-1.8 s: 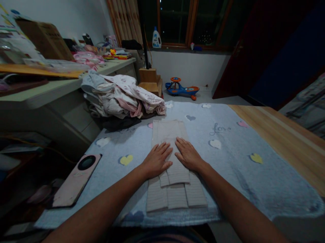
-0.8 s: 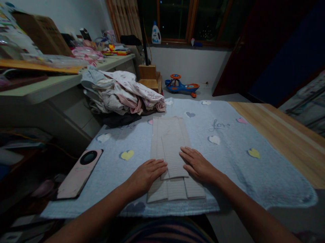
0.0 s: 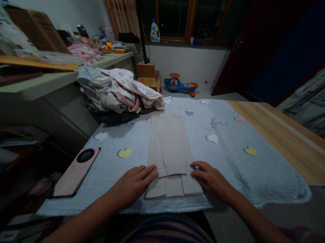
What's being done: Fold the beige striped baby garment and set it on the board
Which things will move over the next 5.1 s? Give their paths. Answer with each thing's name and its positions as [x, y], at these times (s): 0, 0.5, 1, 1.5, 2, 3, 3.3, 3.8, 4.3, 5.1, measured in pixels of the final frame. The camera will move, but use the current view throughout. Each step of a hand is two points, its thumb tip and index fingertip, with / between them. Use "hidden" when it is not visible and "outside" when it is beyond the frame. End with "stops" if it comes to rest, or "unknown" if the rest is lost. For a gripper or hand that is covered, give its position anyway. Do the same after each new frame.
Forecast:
beige striped baby garment: [171, 155] [171, 155] [170, 154] [171, 152] [170, 137] stops
left hand: [143, 179]/[158, 174] [151, 182]/[159, 179] [149, 179]/[163, 170] [159, 173]/[168, 163] [160, 135]/[164, 138] [157, 135]/[152, 129] [154, 134]/[151, 126] [172, 161]/[178, 148] [167, 157]/[177, 146] [168, 150]/[170, 139]
right hand: [197, 175]/[190, 177] [195, 173]/[186, 167] [188, 181]/[178, 167] [188, 171]/[179, 164] [183, 137]/[178, 137] [180, 138]/[183, 132] [180, 138]/[183, 131] [180, 138]/[183, 132] [182, 137]/[186, 128] [172, 149]/[169, 138]

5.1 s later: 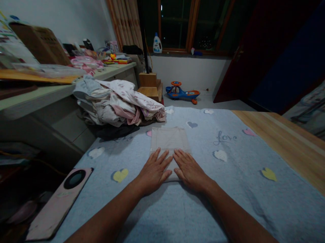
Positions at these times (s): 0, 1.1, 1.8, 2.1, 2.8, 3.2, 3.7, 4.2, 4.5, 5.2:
beige striped baby garment: [171, 153] [171, 153] [171, 153] [171, 153] [171, 153] [171, 155] [171, 151] [172, 147] [171, 147] [172, 141]
left hand: [171, 171]/[173, 157] [167, 169]/[172, 156] [166, 168]/[167, 153] [156, 155]/[157, 145] [144, 169]/[161, 158] [153, 189]/[165, 165] [156, 170]/[165, 162] [158, 156]/[159, 150] [158, 162]/[157, 145] [159, 149]/[161, 147]
right hand: [175, 170]/[172, 155] [175, 170]/[172, 154] [176, 167]/[173, 153] [178, 164]/[177, 149] [185, 159]/[181, 158] [175, 179]/[174, 156] [190, 175]/[178, 155] [186, 166]/[182, 149] [186, 160]/[180, 152] [184, 147]/[182, 145]

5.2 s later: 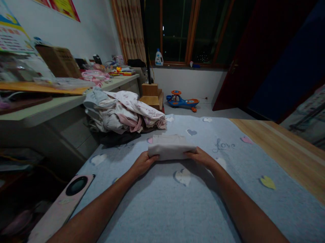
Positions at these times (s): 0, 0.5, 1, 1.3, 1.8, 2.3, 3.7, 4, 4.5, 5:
beige striped baby garment: [172, 148] [171, 142] [170, 140] [170, 141] [170, 143] stops
left hand: [159, 156]/[162, 154] [158, 136]/[159, 138] [160, 140]/[158, 134] [159, 140]/[156, 135] [157, 140]/[153, 134] [154, 141]/[153, 136] [168, 140]/[169, 134] stops
right hand: [184, 154]/[182, 152] [182, 143]/[181, 139] [184, 141]/[183, 139] [184, 141]/[184, 140] [183, 141]/[186, 135] [185, 142]/[186, 135] [170, 141]/[170, 134] [170, 141]/[171, 135] [171, 141]/[173, 134] [170, 139]/[170, 133]

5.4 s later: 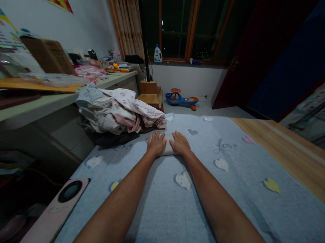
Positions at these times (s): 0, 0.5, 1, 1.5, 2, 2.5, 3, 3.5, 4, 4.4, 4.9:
beige striped baby garment: [169, 144] [169, 144] [169, 143] [171, 142] [176, 135] [176, 146] [176, 150] [175, 150] stops
left hand: [165, 140]/[164, 134] [154, 143]/[151, 135] unknown
right hand: [170, 140]/[173, 133] [174, 141]/[176, 135] [163, 155]/[164, 141] [168, 149]/[166, 139] [183, 131]/[184, 127] [193, 139]/[194, 139] [192, 146]/[192, 145] [178, 151]/[177, 142] [180, 150]/[180, 140] [183, 150]/[181, 141] [184, 151]/[181, 142]

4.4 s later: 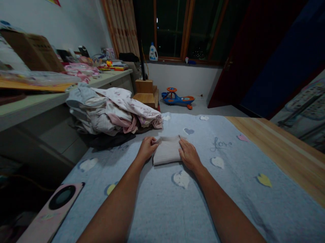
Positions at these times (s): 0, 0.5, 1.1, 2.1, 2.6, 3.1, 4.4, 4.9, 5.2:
beige striped baby garment: [170, 151] [170, 150] [170, 150] [172, 150] [172, 150] [175, 148] [229, 138] stops
left hand: [157, 144]/[157, 142] [156, 140]/[155, 141] [154, 139]/[154, 138] [163, 146]/[161, 137] [164, 148]/[158, 141] [169, 145]/[167, 138] [223, 139]/[220, 135] [224, 140]/[220, 136] [223, 140]/[216, 134]
right hand: [180, 149]/[178, 141] [182, 151]/[178, 142] [182, 149]/[179, 141] [185, 146]/[185, 138] [184, 147]/[189, 144] [187, 147]/[189, 143] [242, 137]/[245, 136] [246, 137]/[248, 136] [246, 138]/[248, 136]

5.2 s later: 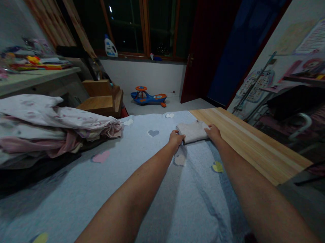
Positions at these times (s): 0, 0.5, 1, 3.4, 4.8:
beige striped baby garment: [193, 132] [194, 132] [194, 132] [194, 132] [197, 123]
left hand: [185, 136]/[179, 131] [191, 139]/[191, 132] [179, 156]/[177, 144] [128, 184]/[130, 170] [128, 185]/[130, 170]
right hand: [206, 129]/[207, 127] [192, 130]/[194, 127] [192, 130]/[194, 126] [209, 132]/[215, 133] [199, 123]/[199, 120]

